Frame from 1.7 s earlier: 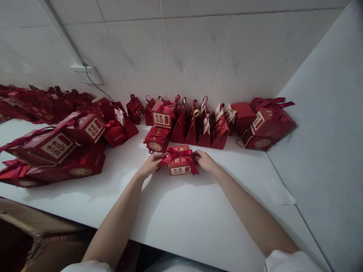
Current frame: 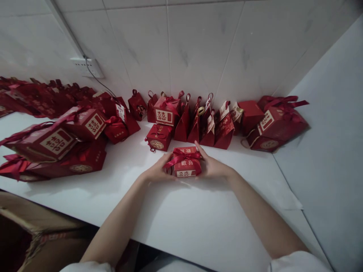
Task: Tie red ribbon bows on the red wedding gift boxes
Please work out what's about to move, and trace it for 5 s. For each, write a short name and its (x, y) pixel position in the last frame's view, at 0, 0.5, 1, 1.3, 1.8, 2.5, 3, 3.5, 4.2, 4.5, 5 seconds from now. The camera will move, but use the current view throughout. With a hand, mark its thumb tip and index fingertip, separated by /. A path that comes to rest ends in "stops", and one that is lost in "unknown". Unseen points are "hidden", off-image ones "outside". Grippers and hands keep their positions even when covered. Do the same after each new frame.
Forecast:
red double-happiness gift box with ribbon bow: (186, 162) (186, 163) (184, 156) (184, 153) (184, 153) (184, 153) (184, 153) (184, 150) (181, 154) (183, 154) (187, 150)
left hand: (176, 180)/(178, 152) (176, 166)/(178, 148) (177, 168)/(175, 146) (174, 157)/(174, 150) (173, 155)/(174, 153) (173, 155)/(174, 152) (174, 156)/(174, 151) (171, 151)/(171, 144) (179, 161)/(180, 148) (181, 163)/(182, 151) (173, 155)/(173, 144)
right hand: (197, 180)/(193, 144) (193, 168)/(193, 145) unknown

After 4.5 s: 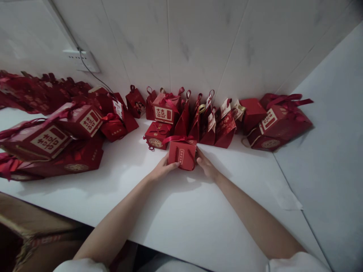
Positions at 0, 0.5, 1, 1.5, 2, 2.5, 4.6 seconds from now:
left hand: (181, 163)/(181, 150) (172, 154)/(172, 143) (172, 156)/(183, 160) (167, 150)/(188, 172) (167, 152)/(189, 175) (166, 152)/(191, 169) (182, 175)/(177, 146)
right hand: (195, 159)/(192, 143) (198, 155)/(198, 146) (195, 175)/(199, 146) (195, 166)/(201, 146) (194, 168)/(202, 149) (191, 174)/(197, 157) (190, 169)/(194, 150)

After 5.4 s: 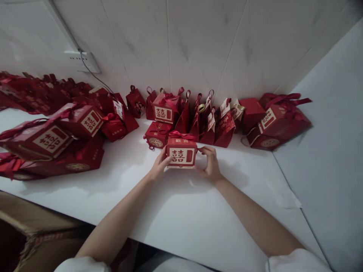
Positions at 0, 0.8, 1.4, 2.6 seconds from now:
red double-happiness gift box with ribbon bow: (182, 151) (179, 151) (178, 160) (184, 165)
left hand: (171, 156)/(174, 147) (170, 150)/(176, 145) (166, 148)/(173, 146) (165, 156)/(162, 162)
right hand: (194, 166)/(199, 149) (198, 158)/(195, 165) (193, 160)/(195, 146) (202, 150)/(200, 148)

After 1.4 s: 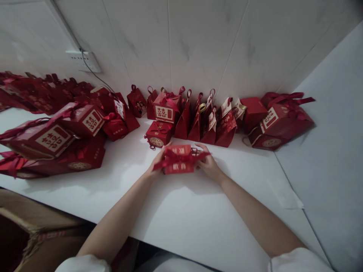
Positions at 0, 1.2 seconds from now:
red double-happiness gift box with ribbon bow: (179, 159) (185, 164)
left hand: (167, 147)/(173, 145) (166, 155)/(163, 161)
right hand: (194, 159)/(196, 145) (203, 149)/(201, 148)

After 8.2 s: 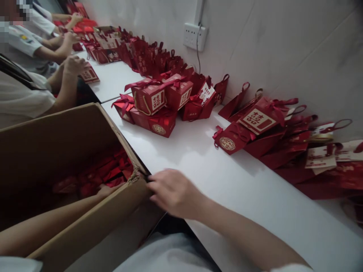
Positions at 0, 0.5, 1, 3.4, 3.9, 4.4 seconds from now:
right hand: (154, 196)/(149, 186) (124, 204)/(129, 209) (127, 207)/(131, 211) outside unknown

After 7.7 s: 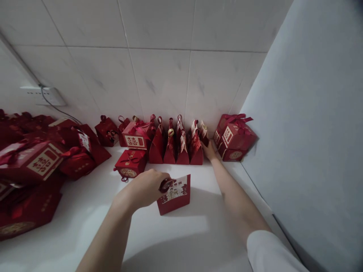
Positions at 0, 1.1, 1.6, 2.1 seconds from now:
left hand: (162, 187)/(165, 190) (170, 175)/(171, 176) (172, 178)/(173, 178) (173, 173)/(172, 175)
right hand: (202, 141)/(206, 137) (175, 176)/(171, 169) (181, 169)/(173, 164) (177, 172)/(178, 168)

